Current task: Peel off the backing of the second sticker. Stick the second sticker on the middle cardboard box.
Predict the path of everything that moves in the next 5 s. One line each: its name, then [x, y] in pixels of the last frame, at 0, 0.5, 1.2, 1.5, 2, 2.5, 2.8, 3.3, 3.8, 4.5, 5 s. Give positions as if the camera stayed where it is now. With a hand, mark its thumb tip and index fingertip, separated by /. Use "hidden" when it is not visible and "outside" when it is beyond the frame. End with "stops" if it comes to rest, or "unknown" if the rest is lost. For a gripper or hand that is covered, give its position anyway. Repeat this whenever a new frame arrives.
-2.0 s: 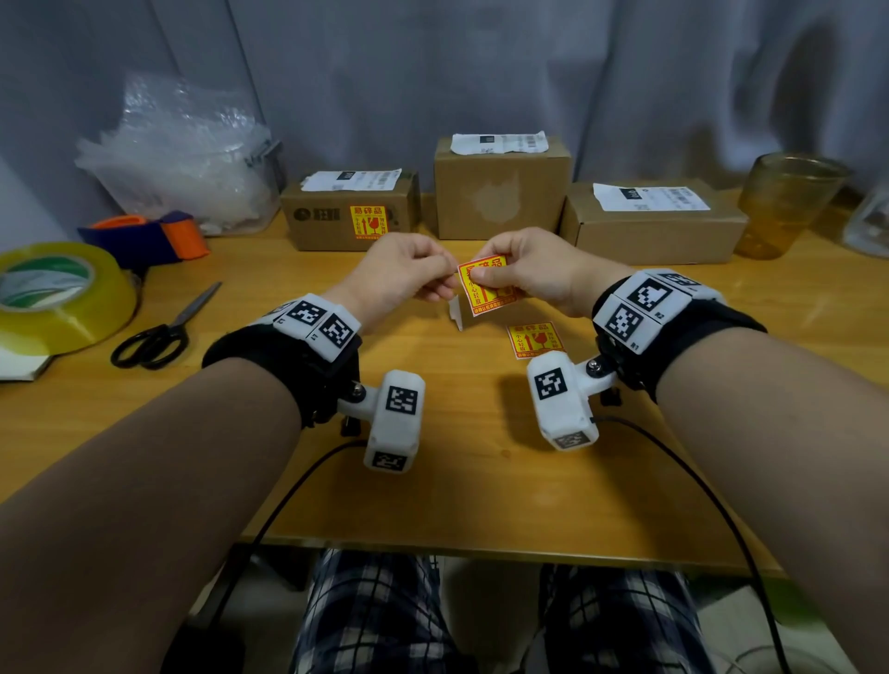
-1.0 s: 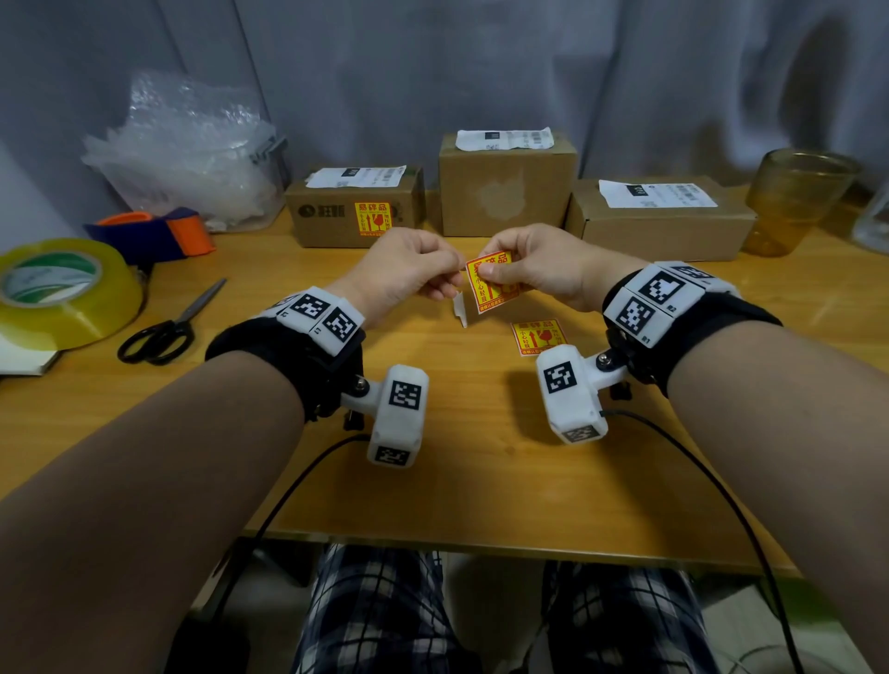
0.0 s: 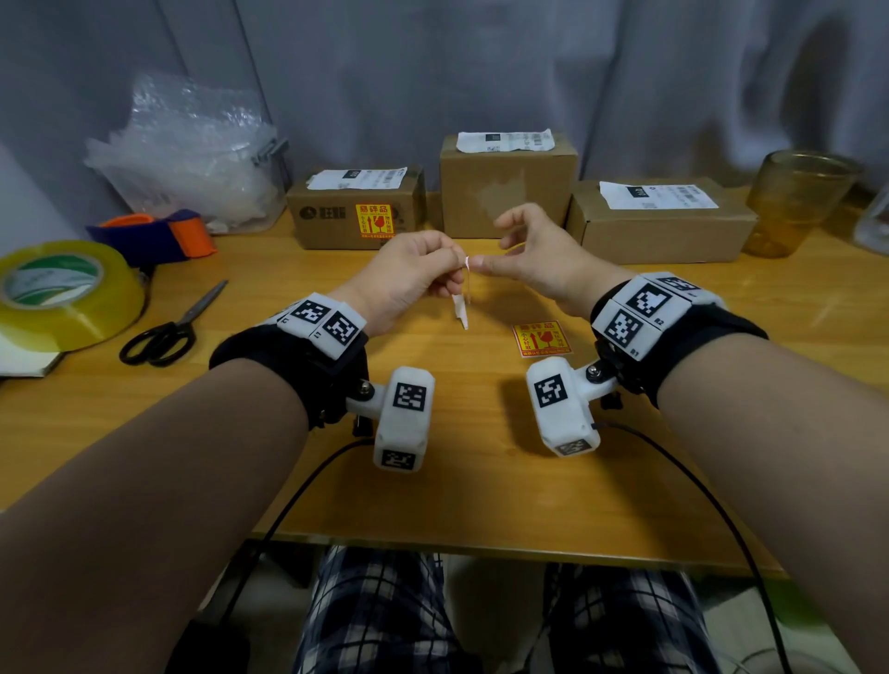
yellow and red fragile sticker: [468, 278] [468, 280] [478, 281] [475, 278] [468, 251] [504, 229] [507, 234] [492, 199] [483, 203] [521, 204] [515, 200]
white sticker backing paper: hidden hidden hidden hidden [445, 261] [419, 280] [433, 311] [445, 316] stops
left hand: [463, 258]/[468, 264] [463, 252]/[470, 260] [475, 244]/[480, 254] [467, 250]/[459, 239] [445, 254]/[434, 245] [415, 268]/[405, 254] [439, 289]/[441, 285] [461, 188]/[457, 135] [470, 194]/[462, 142] [482, 199]/[459, 130] [454, 166]/[454, 144]
right hand: [468, 260]/[488, 230] [466, 252]/[466, 264] [476, 249]/[479, 235] [478, 256]/[462, 248] [482, 227]/[479, 223] [503, 228]/[514, 201] [504, 237]/[498, 189] [498, 187]/[501, 164] [490, 186]/[490, 179] [528, 175]/[552, 170] [521, 164]/[554, 166]

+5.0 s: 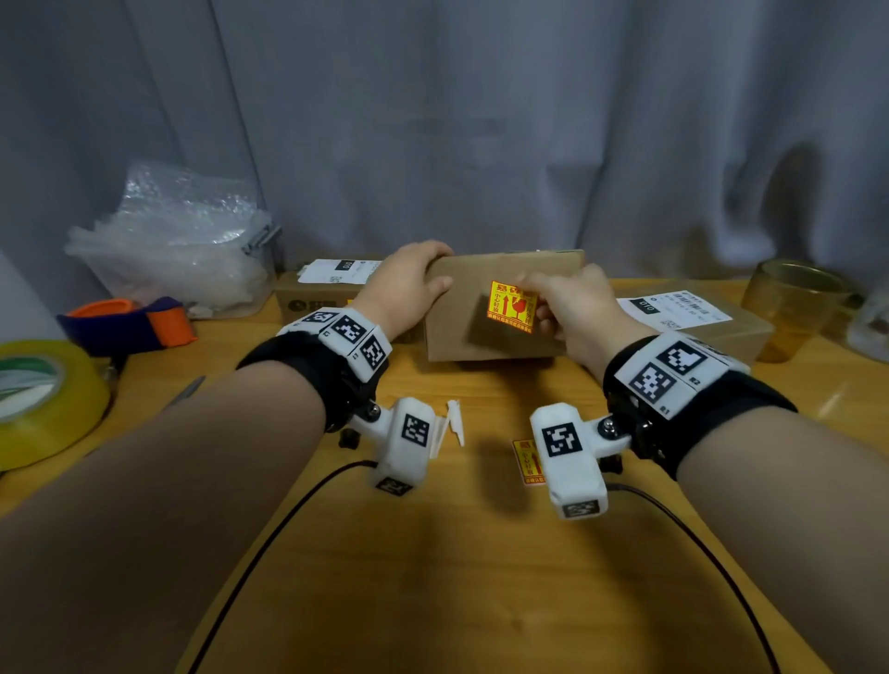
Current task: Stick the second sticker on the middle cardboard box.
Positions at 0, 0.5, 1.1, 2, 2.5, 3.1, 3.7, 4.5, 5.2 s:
yellow and red fragile sticker: [513, 306] [484, 295] [484, 294] [483, 293] [483, 291] [486, 295] [484, 299] [478, 320] [462, 296]
tall cardboard box: [503, 304] [501, 299] [502, 296] [501, 295] [500, 292] [505, 296] [501, 300] [494, 306] [479, 283]
left hand: [451, 274]/[451, 250] [455, 251]/[457, 242] [473, 267]/[459, 244] [471, 268]/[457, 245] [470, 264]/[458, 241] [485, 308]/[457, 245] [466, 256]/[459, 247] [468, 288]/[451, 273] [443, 249]/[431, 244]
right hand: [519, 275]/[551, 273] [482, 276]/[541, 212] [483, 272]/[536, 209] [483, 268]/[515, 226] [477, 269]/[502, 238] [483, 279]/[507, 238] [477, 298]/[509, 245] [502, 316]/[504, 267] [500, 277]/[498, 226]

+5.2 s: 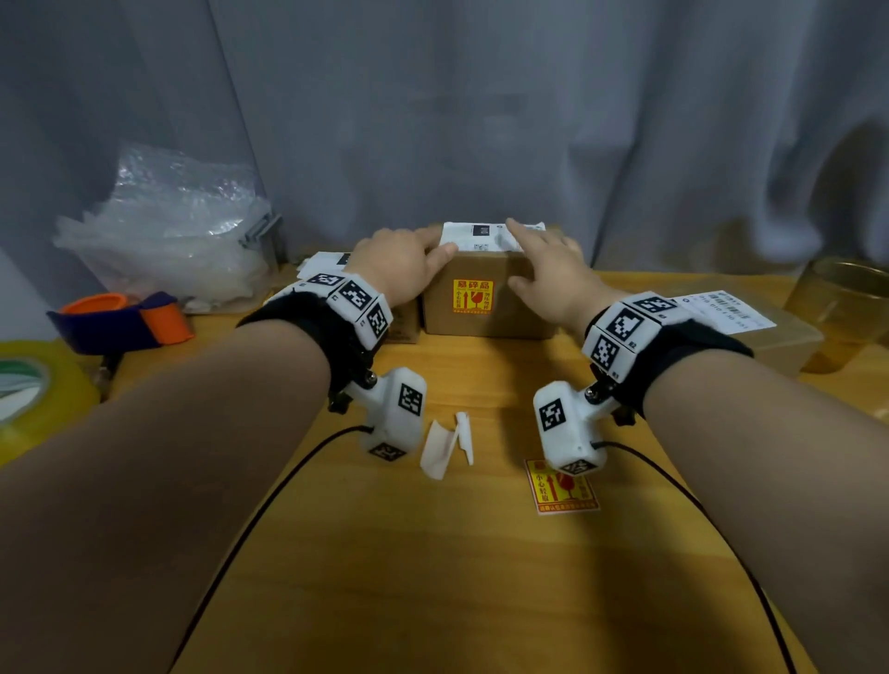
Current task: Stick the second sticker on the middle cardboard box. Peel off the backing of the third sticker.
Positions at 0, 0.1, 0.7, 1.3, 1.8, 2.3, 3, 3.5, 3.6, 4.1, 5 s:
yellow and red fragile sticker: [561, 486] [561, 486] [561, 486] [549, 479] [533, 450] [519, 427] [521, 396] [527, 400] [528, 401] [530, 402] [497, 422]
left hand: [452, 245]/[440, 238] [451, 239]/[434, 228] [489, 361]/[479, 354] [495, 408]/[490, 414] [517, 411]/[505, 415] [493, 398]/[496, 401] [482, 383]/[491, 394] [485, 388]/[493, 398] [486, 390]/[494, 399] [488, 393]/[497, 401] [495, 387]/[498, 394]
right hand: [515, 276]/[513, 218] [520, 265]/[516, 205] [559, 444]/[564, 418] [535, 503]/[547, 429] [518, 477]/[521, 420] [507, 408]/[517, 404] [512, 364]/[513, 370] [516, 364]/[519, 371] [517, 365]/[520, 372] [516, 370]/[518, 374] [494, 387]/[499, 394]

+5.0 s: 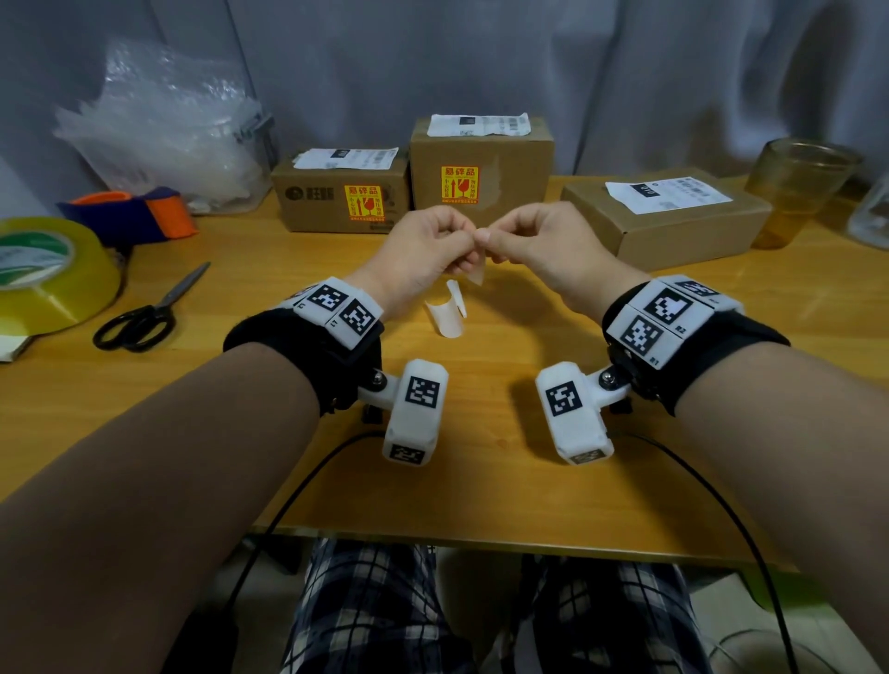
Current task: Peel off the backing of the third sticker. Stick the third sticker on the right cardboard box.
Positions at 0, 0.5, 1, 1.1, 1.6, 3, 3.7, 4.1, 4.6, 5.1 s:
yellow and red fragile sticker: [479, 261] [483, 249] [484, 247] [474, 256] [480, 234] [721, 218] [697, 198] [699, 152] [626, 196] [618, 188]
flat cardboard box: [667, 218] [667, 218] [667, 218] [667, 218] [667, 218] [696, 215] [666, 208] [656, 199] [642, 199] [647, 199]
white sticker backing paper: [474, 271] [475, 244] [471, 245] [468, 249] [457, 233] hidden hidden [482, 300] stops
left hand: [478, 237]/[480, 240] [453, 234]/[466, 244] [464, 206]/[468, 233] [474, 219]/[477, 244] [446, 221]/[448, 231] [641, 226]/[602, 179] [596, 277]/[590, 185] [580, 236]/[593, 157] [562, 241]/[582, 159] [561, 234]/[579, 155]
right hand: [477, 233]/[481, 244] [496, 234]/[494, 221] [490, 243]/[479, 231] [486, 239]/[477, 232] [499, 213]/[493, 210] [717, 211]/[715, 222] [696, 193]/[701, 200] [693, 141]/[703, 137] [621, 179]/[622, 146] [622, 157]/[615, 144]

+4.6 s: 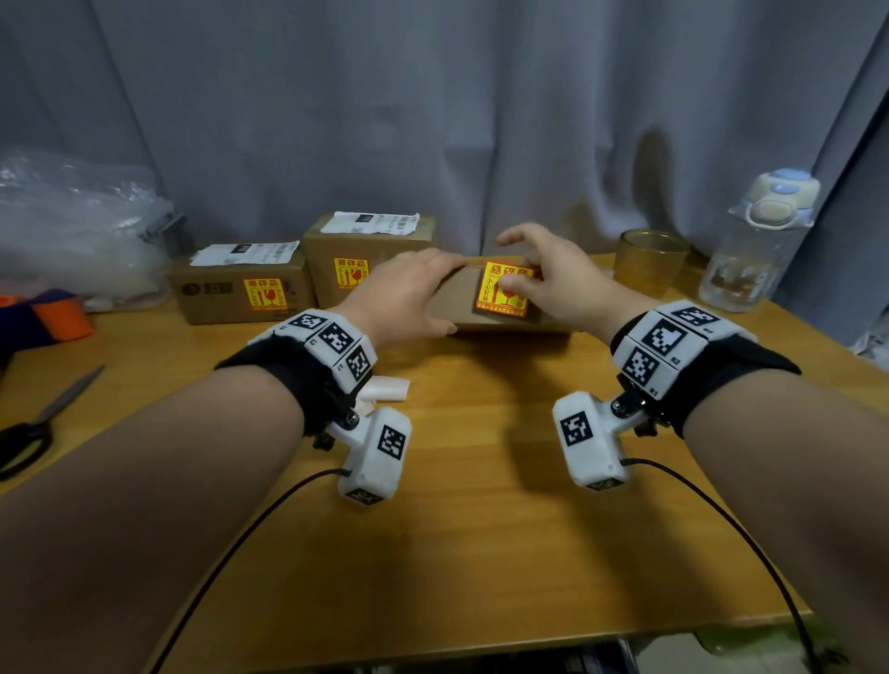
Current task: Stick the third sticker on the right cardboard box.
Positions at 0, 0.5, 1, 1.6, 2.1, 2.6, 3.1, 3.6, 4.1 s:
right hand: [497, 276]/[496, 248] [495, 259]/[489, 247] [490, 257]/[489, 228] [489, 256]/[487, 227] [491, 254]/[497, 233] [511, 246]/[541, 228] [511, 247]/[522, 264] [478, 293]/[498, 248] [482, 255]/[515, 263]

